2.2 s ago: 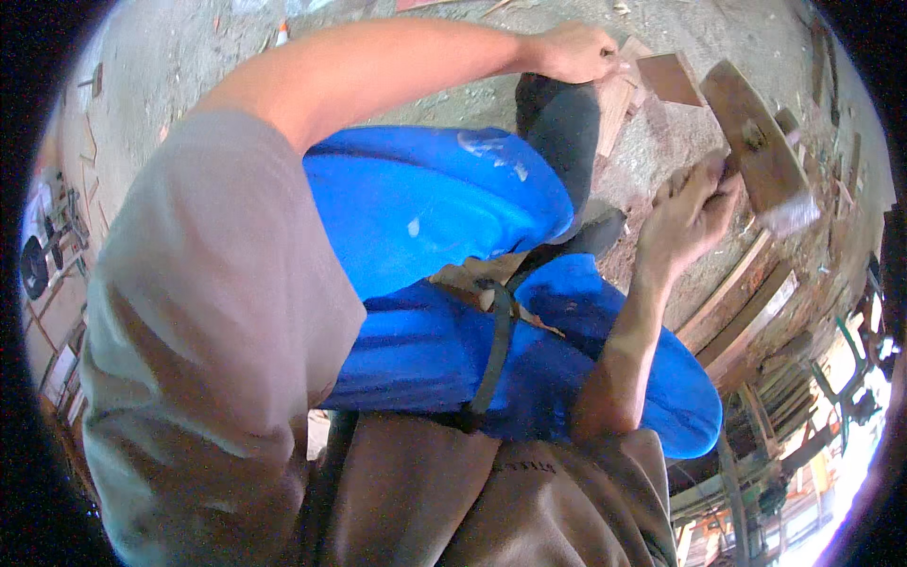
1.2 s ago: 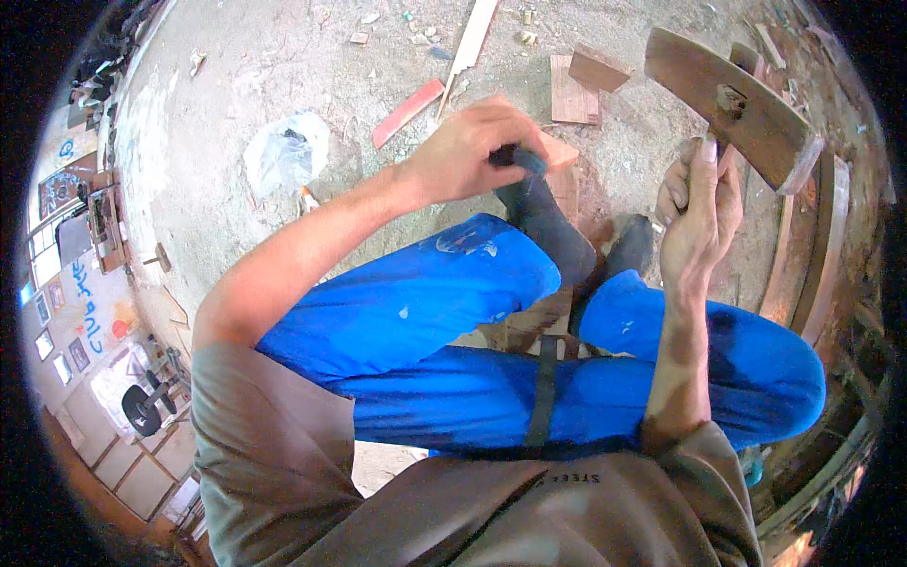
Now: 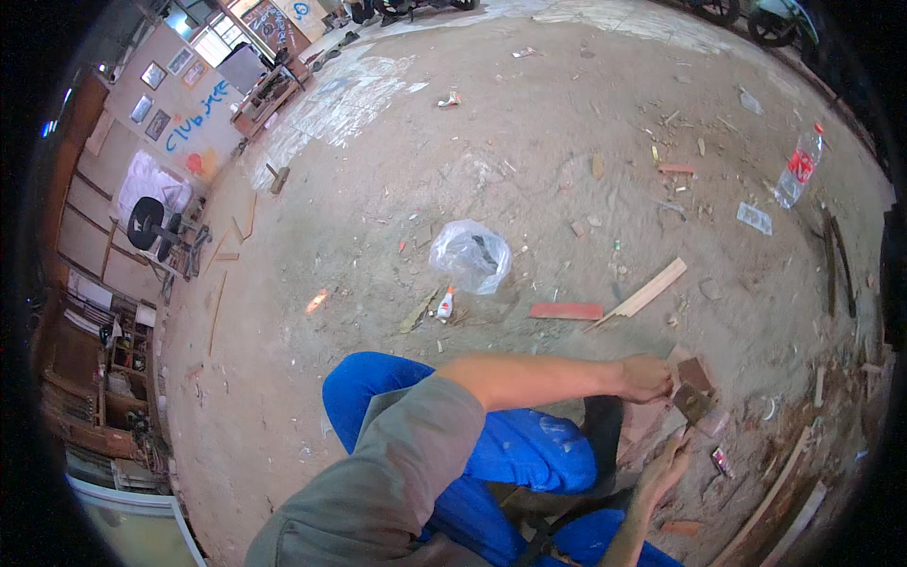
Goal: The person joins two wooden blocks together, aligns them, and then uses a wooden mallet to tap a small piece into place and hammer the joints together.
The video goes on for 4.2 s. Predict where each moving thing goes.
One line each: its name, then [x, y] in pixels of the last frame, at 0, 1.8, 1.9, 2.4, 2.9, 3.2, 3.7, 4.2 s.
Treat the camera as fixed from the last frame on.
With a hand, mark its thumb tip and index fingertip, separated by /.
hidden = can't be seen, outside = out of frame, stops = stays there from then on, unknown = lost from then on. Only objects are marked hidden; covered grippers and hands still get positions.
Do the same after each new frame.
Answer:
wooden mallet: [697, 410] [674, 409] [679, 411] [682, 408] [679, 414] [684, 423] [650, 508] [645, 515]
small dark metal chisel blade: hidden hidden hidden hidden hidden hidden [652, 383] [672, 400]
left hand: [662, 397]/[658, 388] [660, 389]/[669, 384] [665, 388]/[674, 384] [671, 384]/[675, 382] [664, 390]/[669, 388] [661, 390]/[667, 390] [653, 393]/[660, 396] [669, 410]/[676, 412]
right hand: [680, 434]/[683, 429] [654, 427]/[663, 426] [658, 430]/[670, 426] [664, 430]/[677, 421] [657, 434]/[672, 426] [663, 446]/[667, 437] [638, 525]/[630, 524] [632, 536]/[629, 542]

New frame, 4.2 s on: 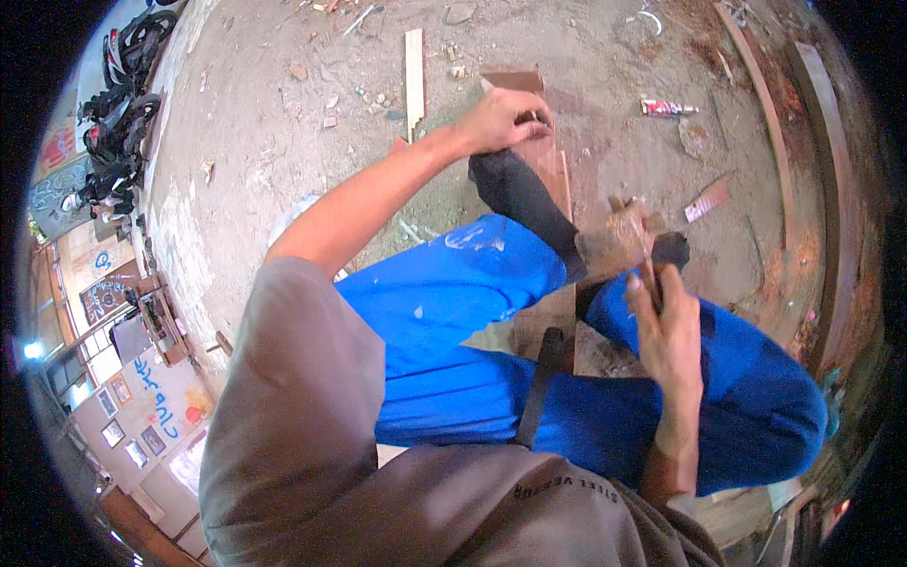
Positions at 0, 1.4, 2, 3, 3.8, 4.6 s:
wooden mallet: [624, 244] [587, 134] [629, 139] [619, 123] [624, 122] [598, 118]
small dark metal chisel blade: [530, 119] [542, 120] [545, 118] [545, 115] stops
right hand: [634, 279]/[644, 283] [600, 172]/[612, 181] [600, 180]/[608, 188] [608, 172]/[615, 178] [591, 180]/[602, 167] [600, 171]/[606, 155]

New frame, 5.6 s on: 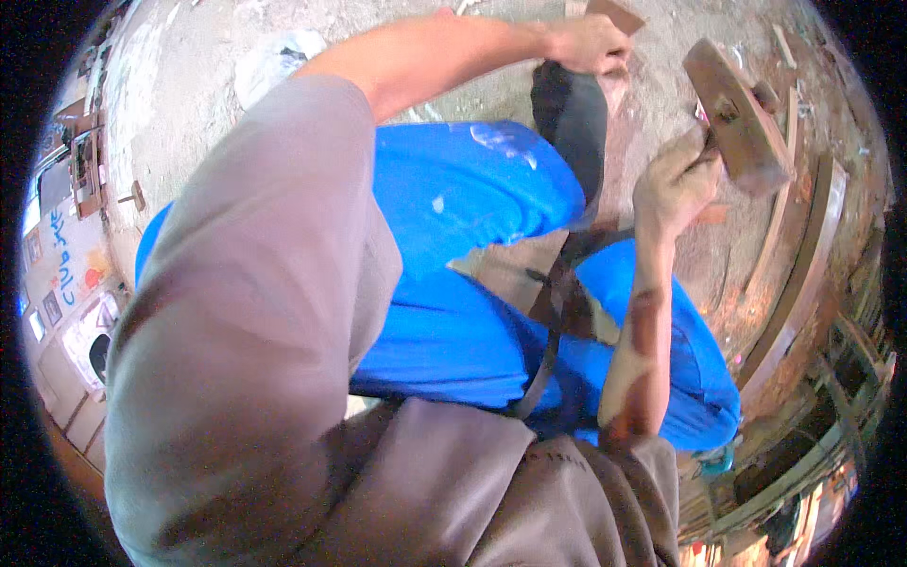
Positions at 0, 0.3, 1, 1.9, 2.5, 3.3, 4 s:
wooden mallet: [734, 119] [769, 108] [678, 180] [646, 169] [642, 175] [624, 165] [619, 158]
small dark metal chisel blade: [611, 54] [611, 53] [582, 72] hidden hidden [598, 65] [606, 77]
left hand: [619, 68]/[612, 64] [618, 67]/[612, 58] [605, 95]/[584, 55] [587, 124]/[588, 57] [594, 99]/[596, 77] [604, 81]/[608, 74] [607, 84]/[616, 79]
right hand: [669, 129]/[673, 126] [732, 131]/[718, 136] [665, 216]/[645, 239] [644, 198]/[634, 202] [627, 187]/[631, 189] [594, 187]/[610, 187] [587, 196]/[606, 192]

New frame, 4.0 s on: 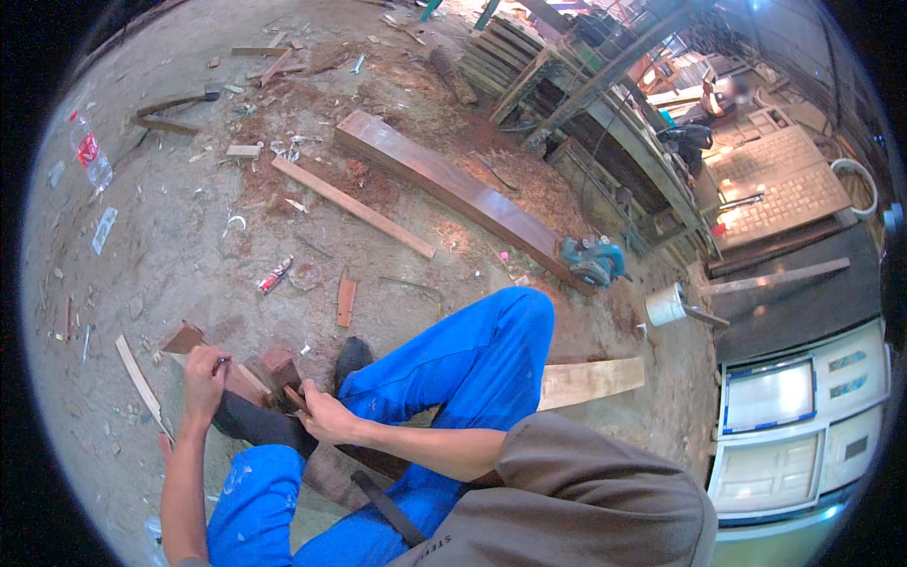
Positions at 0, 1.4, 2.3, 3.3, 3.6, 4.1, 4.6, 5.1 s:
wooden mallet: [281, 377] [291, 380] [308, 384] [221, 354] [218, 347] [222, 336] [227, 353] [223, 366]
right hand: [304, 413]/[305, 396] [306, 411]/[311, 394] [307, 410]/[320, 396] [252, 395]/[256, 379] [254, 386]/[253, 362] [261, 390]/[258, 365] [265, 392]/[263, 371] [256, 396]/[259, 376]

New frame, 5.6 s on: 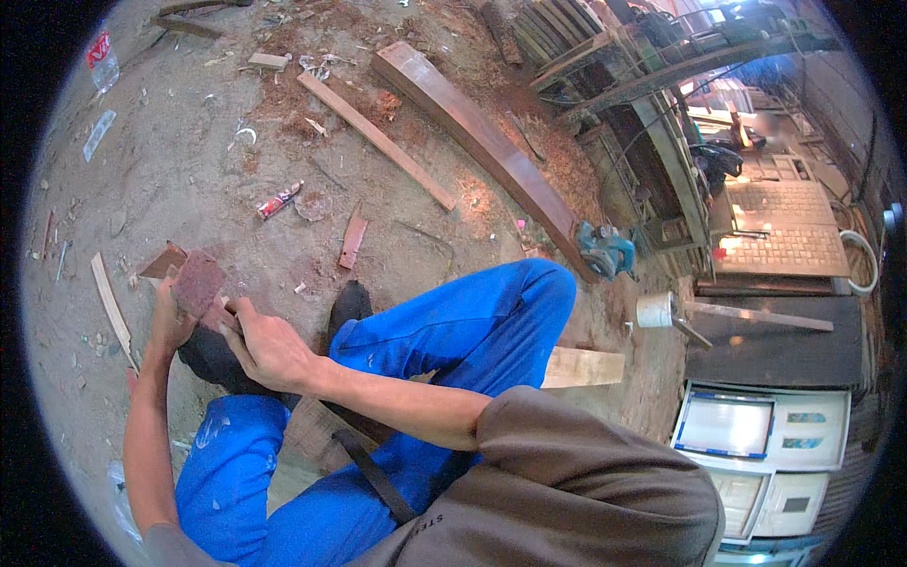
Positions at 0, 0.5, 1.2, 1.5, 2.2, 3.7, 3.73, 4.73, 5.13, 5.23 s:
wooden mallet: [200, 286] [199, 273] [207, 253] [191, 262] [182, 252] [214, 211] [212, 196] [274, 246] [308, 246] [295, 255]
flat rectangular wooden block: [213, 320] [213, 320] [213, 320] [213, 320] [213, 320] [213, 320] [213, 320] [213, 320] [184, 378] [182, 386]
left hand: [206, 292]/[204, 273] [202, 292]/[203, 271] [197, 285]/[197, 277] [193, 284]/[195, 281] [193, 285]/[193, 282] [202, 277]/[204, 283] [202, 278]/[203, 290] [200, 274]/[206, 275] [212, 272]/[213, 260] [209, 276]/[209, 264]
right hand: [232, 332]/[242, 313] [227, 317]/[241, 297] [225, 302]/[237, 284] [226, 306]/[238, 278] [212, 307]/[226, 289] [226, 259]/[243, 257] [220, 251]/[236, 248] [289, 300]/[291, 285] [324, 298]/[331, 294] [314, 306]/[324, 304]

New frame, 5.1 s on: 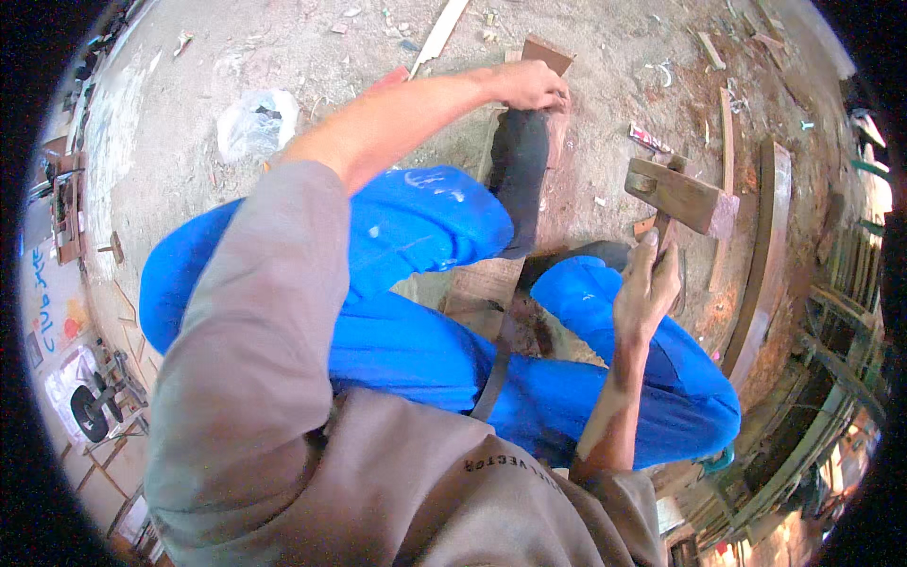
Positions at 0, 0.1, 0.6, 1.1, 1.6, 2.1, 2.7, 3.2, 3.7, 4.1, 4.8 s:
wooden mallet: [679, 198] [670, 191] [558, 169] [524, 165] [513, 163] [495, 81] [475, 142] [496, 98] [481, 77] [496, 57] [490, 63]
small dark metal chisel blade: hidden hidden [399, 61] [402, 90] [404, 108] [418, 105] hidden hidden hidden hidden hidden
flat rectangular wooden block: [556, 135] [548, 132] [403, 79] [400, 121] [409, 118] [421, 110] [423, 107] stops
left hand: [561, 109]/[568, 104] [557, 107]/[563, 101] [402, 58]/[435, 38] [415, 103]/[415, 99] [415, 109]/[419, 99] [426, 103]/[433, 93] [424, 98]/[432, 95] [431, 96]/[433, 85] [439, 90]/[434, 84] stops
right hand: [651, 235]/[645, 237] [644, 231]/[638, 236] [544, 209]/[552, 209] [515, 199]/[525, 184] [511, 193]/[512, 183] [493, 108]/[497, 103] [481, 170]/[487, 168] [494, 129]/[499, 115] [476, 111]/[477, 94] [464, 92]/[469, 84] [465, 102]/[469, 102]

